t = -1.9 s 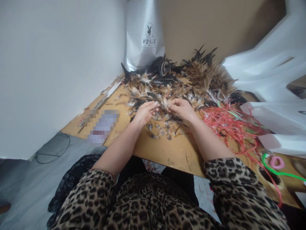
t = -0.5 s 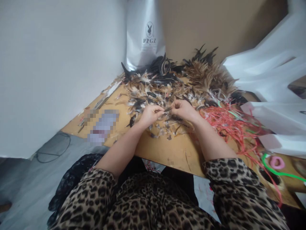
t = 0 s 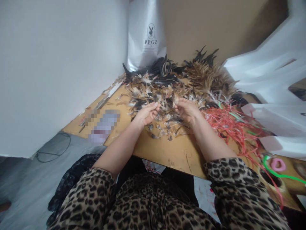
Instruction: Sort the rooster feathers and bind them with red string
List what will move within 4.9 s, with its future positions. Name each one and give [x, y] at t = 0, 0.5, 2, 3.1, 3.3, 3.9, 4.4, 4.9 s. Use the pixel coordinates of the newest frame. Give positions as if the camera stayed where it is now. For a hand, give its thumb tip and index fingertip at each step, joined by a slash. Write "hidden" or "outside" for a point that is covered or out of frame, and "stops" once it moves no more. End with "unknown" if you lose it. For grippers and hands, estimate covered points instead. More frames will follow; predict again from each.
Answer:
small bunch of tan feathers: [159, 99] [162, 104] [164, 107] [162, 104] [164, 105] [163, 103] [163, 105] [161, 103]
left hand: [158, 104]/[156, 104] [163, 109]/[164, 109] [164, 112]/[163, 112] [164, 110]/[164, 110] [165, 111]/[166, 112] [164, 109]/[165, 110] [164, 110]/[165, 111] [162, 107]/[161, 107]
right hand: [174, 103]/[177, 101] [166, 106]/[170, 108] [167, 109]/[168, 109] [168, 105]/[171, 108] [167, 104]/[172, 108] [168, 102]/[167, 106] [165, 104]/[166, 110] [165, 107]/[166, 107]

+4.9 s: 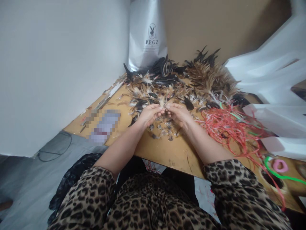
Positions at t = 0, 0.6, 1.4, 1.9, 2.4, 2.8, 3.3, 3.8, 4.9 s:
left hand: [163, 108]/[162, 107] [165, 110]/[164, 109] [167, 112]/[166, 113] [163, 109]/[163, 107] [165, 109]/[165, 109] [168, 111]/[167, 112] [167, 111]/[167, 112] [159, 104]/[158, 104] [164, 108]/[162, 108]
right hand: [166, 107]/[167, 107] [165, 107]/[166, 107] [165, 107]/[167, 110] [163, 112]/[164, 106] [163, 111]/[163, 109] [164, 107]/[166, 109] [165, 107]/[166, 109] [177, 108]/[175, 108] [175, 103]/[172, 100]

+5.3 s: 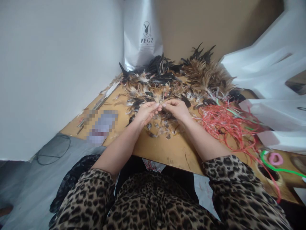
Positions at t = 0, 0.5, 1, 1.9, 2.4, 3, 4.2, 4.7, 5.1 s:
small bunch of tan feathers: [158, 99] [161, 104] [157, 101] [160, 102] [163, 105] [161, 104] [160, 102] [164, 104] [163, 105]
left hand: [160, 104]/[159, 105] [164, 109]/[163, 110] [159, 104]/[158, 106] [162, 109]/[162, 109] [164, 110]/[164, 112] [161, 108]/[162, 108] [162, 108]/[162, 110] [164, 110]/[164, 112] [165, 111]/[163, 114]
right hand: [162, 104]/[163, 105] [163, 105]/[164, 107] [169, 114]/[167, 114] [167, 102]/[171, 104] [165, 104]/[169, 107] [164, 103]/[166, 105] [162, 106]/[164, 107] [162, 105]/[167, 110] [168, 99]/[172, 104]

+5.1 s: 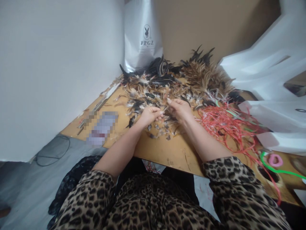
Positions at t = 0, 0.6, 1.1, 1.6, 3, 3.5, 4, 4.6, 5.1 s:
small bunch of tan feathers: [164, 107] [149, 95] [149, 95] [155, 98] [156, 100] [160, 105] [158, 102] [154, 100] [152, 98]
left hand: [165, 112]/[164, 115] [152, 100]/[152, 102] [152, 100]/[151, 102] [157, 103]/[157, 104] [158, 105]/[158, 105] [162, 109]/[162, 111] [161, 107]/[160, 109] [156, 103]/[156, 105] [153, 103]/[154, 103]
right hand: [168, 100]/[172, 105] [171, 108]/[169, 107] [166, 109]/[165, 110] [171, 106]/[172, 106] [162, 104]/[162, 105] [165, 106]/[167, 108] [167, 107]/[168, 108] [163, 110]/[164, 109] [170, 102]/[168, 102]

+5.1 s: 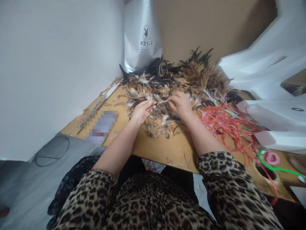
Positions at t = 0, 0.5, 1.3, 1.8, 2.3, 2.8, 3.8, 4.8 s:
small bunch of tan feathers: [152, 97] [156, 101] [154, 98] [153, 98] [153, 98] [157, 101] [157, 100] [146, 94]
left hand: [152, 102]/[153, 103] [158, 106]/[158, 107] [156, 103]/[156, 103] [155, 102]/[155, 103] [155, 102]/[155, 104] [159, 106]/[160, 106] [159, 106]/[160, 106] [148, 98]/[149, 98]
right hand: [169, 101]/[168, 101] [168, 100]/[166, 99] [163, 104]/[166, 105] [166, 109]/[166, 111] [167, 108]/[167, 109] [163, 102]/[164, 103] [161, 103]/[163, 104] [169, 101]/[170, 102]

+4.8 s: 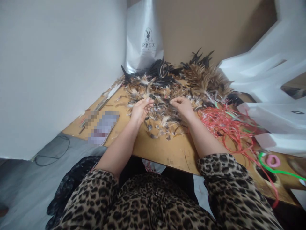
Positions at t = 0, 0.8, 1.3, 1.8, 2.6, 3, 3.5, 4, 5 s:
small bunch of tan feathers: [148, 95] [140, 89] [143, 88] [149, 89] [161, 100] [164, 102] [158, 98] [162, 100] [155, 94]
left hand: [150, 99]/[150, 99] [143, 96]/[143, 96] [147, 95]/[146, 94] [152, 95]/[152, 95] [161, 104]/[161, 104] [164, 107]/[165, 107] [159, 104]/[159, 102] [162, 105]/[163, 105] [157, 99]/[156, 101]
right hand: [170, 102]/[171, 103] [149, 104]/[148, 103] [168, 113]/[163, 107] [163, 112]/[163, 111] [172, 98]/[175, 101] [172, 97]/[174, 101] [176, 96]/[177, 95] [166, 102]/[168, 104] [164, 113]/[162, 112]

